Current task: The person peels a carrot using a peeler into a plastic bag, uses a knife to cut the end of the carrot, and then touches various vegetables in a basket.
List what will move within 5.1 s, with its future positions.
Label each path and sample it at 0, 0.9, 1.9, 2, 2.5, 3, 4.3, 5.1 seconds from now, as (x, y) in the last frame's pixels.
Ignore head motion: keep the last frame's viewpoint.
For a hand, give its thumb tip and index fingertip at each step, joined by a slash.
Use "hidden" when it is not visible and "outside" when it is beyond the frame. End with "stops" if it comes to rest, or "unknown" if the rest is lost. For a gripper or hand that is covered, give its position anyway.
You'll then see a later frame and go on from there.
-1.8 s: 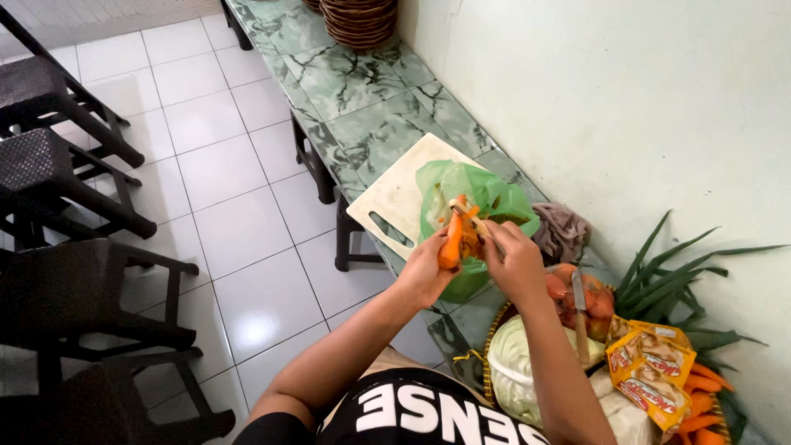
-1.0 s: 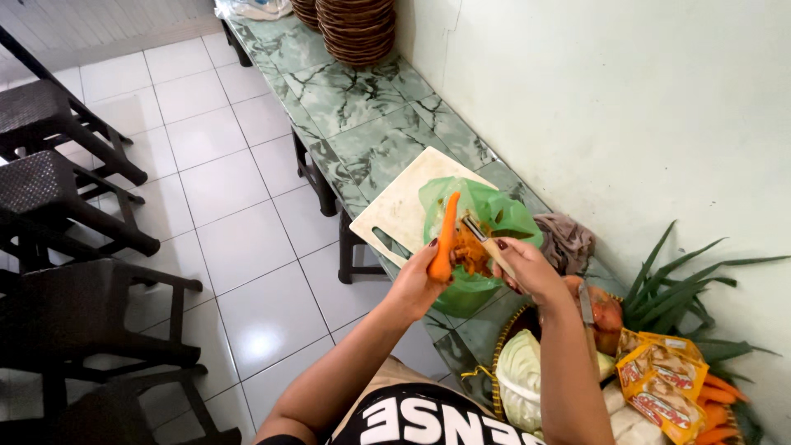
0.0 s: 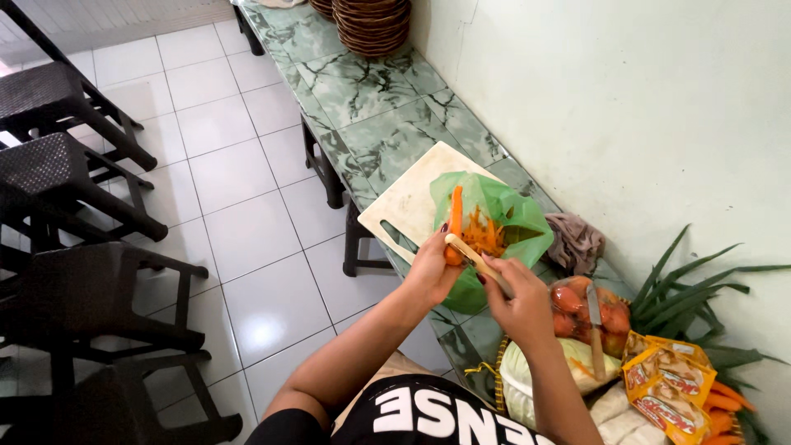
orange carrot: (455, 227) (462, 243) (460, 234) (459, 233) (460, 231) (460, 242) (460, 236) (455, 242)
wooden-handled vegetable peeler: (477, 262) (493, 218) (499, 235) (488, 246) (476, 246) (492, 216) (482, 231) (492, 234)
left hand: (446, 228)/(461, 218) (449, 242)/(462, 243) (446, 238)/(461, 228) (445, 240)/(459, 226) (444, 240)/(455, 227) stops
right hand: (482, 277)/(483, 258) (499, 233)/(503, 221) (503, 253)/(502, 232) (497, 264)/(495, 240) (486, 263)/(483, 239) (503, 235)/(505, 214) (492, 246)/(489, 224) (498, 250)/(499, 227)

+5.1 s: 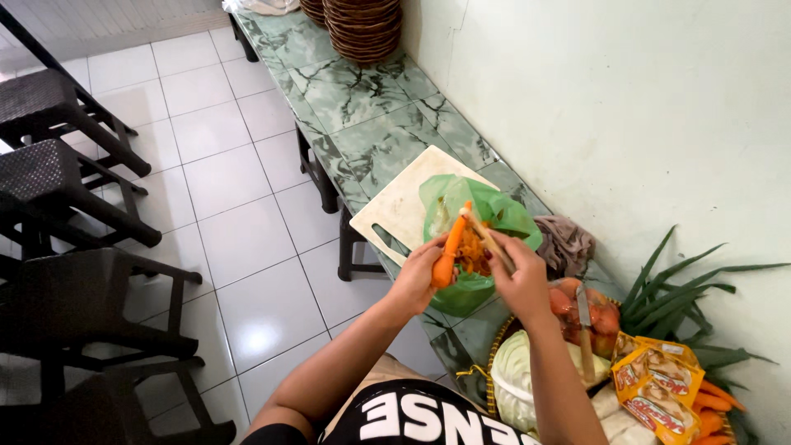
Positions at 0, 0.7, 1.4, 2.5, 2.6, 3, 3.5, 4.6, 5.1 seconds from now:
wooden-handled vegetable peeler: (487, 239) (481, 242) (500, 229) (475, 260) (474, 258) (481, 237) (505, 229) (486, 229) (512, 229)
right hand: (493, 254)/(494, 231) (492, 259)/(492, 237) (491, 242)/(502, 227) (480, 273)/(481, 254) (479, 273)/(482, 253) (487, 254)/(490, 236) (509, 246)/(510, 227) (494, 242)/(496, 228) (501, 252)/(502, 238)

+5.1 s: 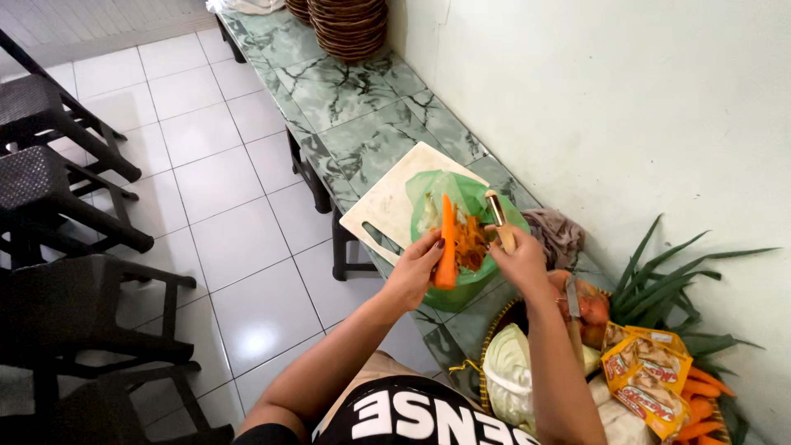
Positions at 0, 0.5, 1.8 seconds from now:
wooden-handled vegetable peeler: (502, 222) (495, 223) (453, 251)
right hand: (492, 246)/(492, 232) (486, 242)/(479, 230) (464, 268)/(460, 248)

